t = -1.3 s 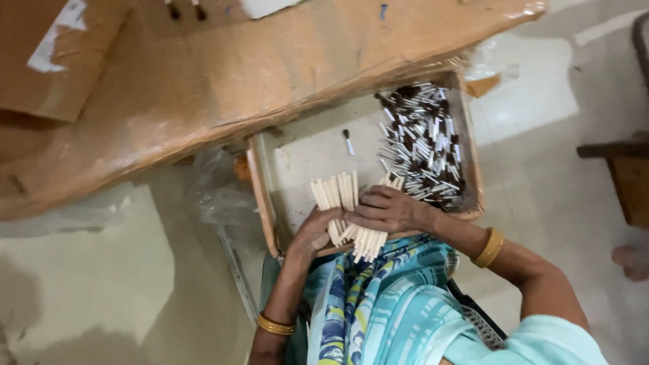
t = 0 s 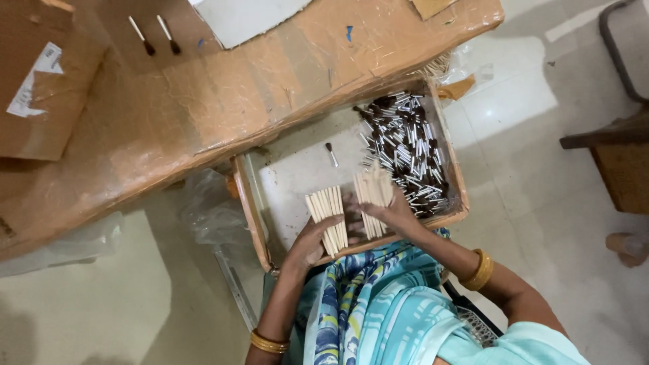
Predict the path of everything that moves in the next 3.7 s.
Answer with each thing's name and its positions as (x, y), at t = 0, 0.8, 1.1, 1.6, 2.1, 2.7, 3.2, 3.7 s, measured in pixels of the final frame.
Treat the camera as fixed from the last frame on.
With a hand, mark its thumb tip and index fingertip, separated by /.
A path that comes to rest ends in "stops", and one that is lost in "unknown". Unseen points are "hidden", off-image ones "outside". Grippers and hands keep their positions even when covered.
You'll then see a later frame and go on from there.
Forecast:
bundle of wooden sticks: (329, 218) (325, 211) (331, 209) (325, 208) (319, 201) (318, 198) (315, 191) (319, 192)
bundle of wooden sticks: (373, 198) (358, 229) (378, 192) (364, 192) (367, 186) stops
left hand: (343, 218)/(348, 197) (336, 222)/(335, 201) (349, 221)/(349, 192) (344, 215)/(343, 192) (335, 209)/(337, 185) (331, 198)/(334, 185) stops
right hand: (362, 205)/(361, 188) (353, 225)/(344, 217) (359, 206)/(362, 192) (353, 198)/(357, 177) (359, 201)/(359, 180) (356, 204)/(352, 182) stops

